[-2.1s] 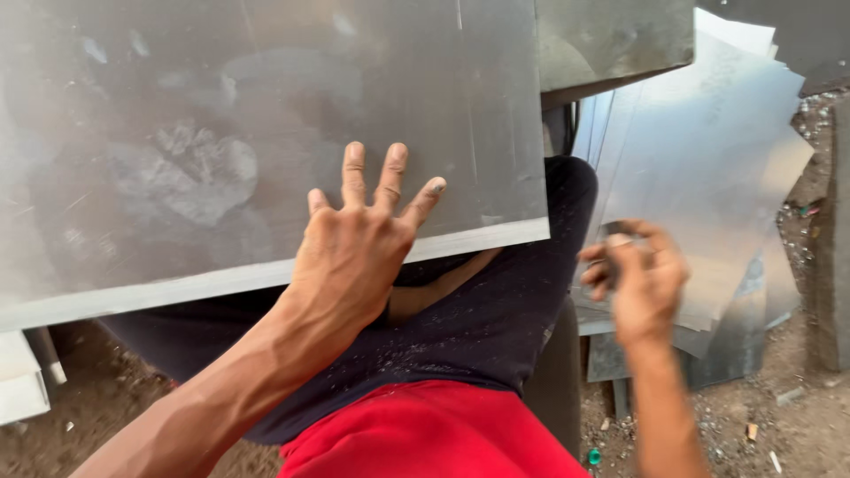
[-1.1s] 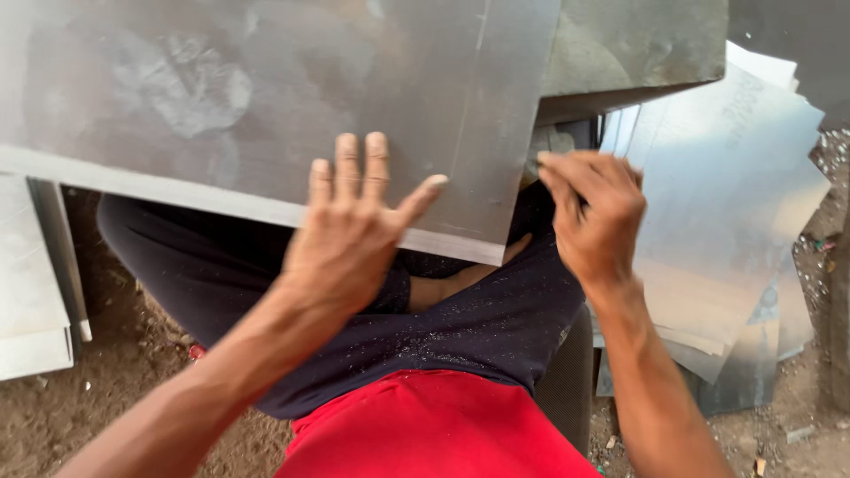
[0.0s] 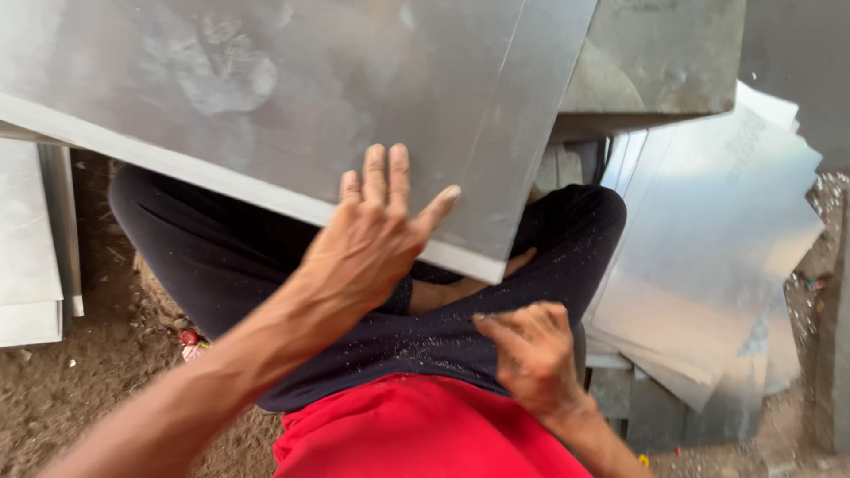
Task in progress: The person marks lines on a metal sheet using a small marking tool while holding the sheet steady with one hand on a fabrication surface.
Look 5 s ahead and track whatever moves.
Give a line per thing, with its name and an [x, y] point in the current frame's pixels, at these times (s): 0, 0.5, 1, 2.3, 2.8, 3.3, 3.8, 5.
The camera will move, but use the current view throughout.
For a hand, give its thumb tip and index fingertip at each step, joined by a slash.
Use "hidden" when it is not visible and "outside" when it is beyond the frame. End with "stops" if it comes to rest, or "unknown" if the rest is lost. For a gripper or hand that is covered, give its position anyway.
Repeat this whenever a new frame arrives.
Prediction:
large grey metal sheet with folded edge: [286, 60] [278, 65] [276, 96] [290, 100] [242, 90] [252, 97] [230, 80] [286, 105]
small flat metal marking tool: hidden [503, 145] hidden hidden [478, 184] hidden hidden [543, 226]
left hand: [392, 222]/[446, 182] [343, 252]/[368, 157] [279, 255]/[342, 196] [313, 239]/[367, 176] [257, 232]/[320, 177] [304, 236]/[358, 179] [323, 282]/[338, 176] [383, 228]/[444, 164]
right hand: [499, 324]/[480, 317] [508, 155]/[509, 136] [460, 286]/[442, 285] [426, 247]/[429, 252] [483, 194]/[485, 174] [435, 342]/[414, 338] [596, 236]/[598, 211] [531, 206]/[528, 207]

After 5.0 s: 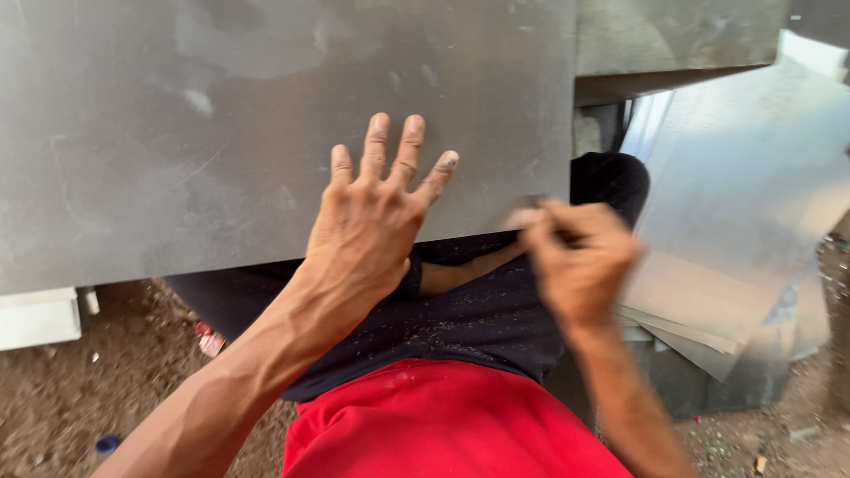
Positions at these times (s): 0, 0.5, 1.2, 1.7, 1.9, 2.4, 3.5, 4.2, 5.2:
large grey metal sheet with folded edge: [272, 93] [298, 99] [278, 75] [240, 69] [244, 93] [271, 68] [257, 105] [292, 89] [250, 94]
small flat metal marking tool: [547, 216] [569, 229] [595, 242] [575, 212] [566, 199] [541, 162] [499, 216] [626, 211] [471, 147]
left hand: [379, 221]/[442, 152] [377, 220]/[443, 151] [311, 201]/[402, 155] [369, 194]/[428, 136] [351, 239]/[416, 186] [340, 264]/[364, 151] [311, 243]/[356, 164] [330, 230]/[385, 157] [254, 222]/[316, 181]
right hand: [534, 196]/[532, 197] [631, 229]/[615, 221] [593, 221]/[603, 207] [530, 214]/[511, 207] [494, 300]/[494, 301] [535, 166]/[543, 132] [493, 220]/[499, 210] [629, 191]/[624, 178] [475, 151]/[476, 140]

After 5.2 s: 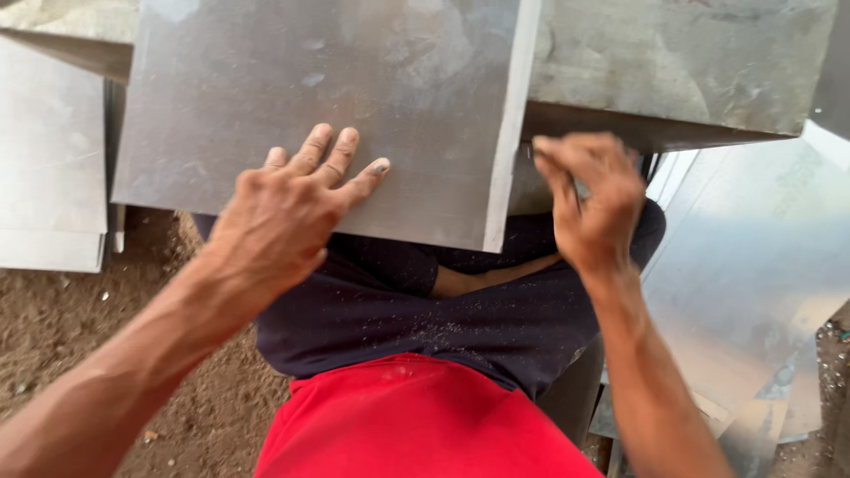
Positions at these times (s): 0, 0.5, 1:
large grey metal sheet with folded edge: [332, 66] [310, 72] [290, 49]
left hand: [312, 195]/[378, 163] [304, 197]/[365, 158] [295, 184]/[358, 151]
right hand: [541, 158]/[545, 147] [539, 165]/[524, 161] [500, 269]/[488, 260]

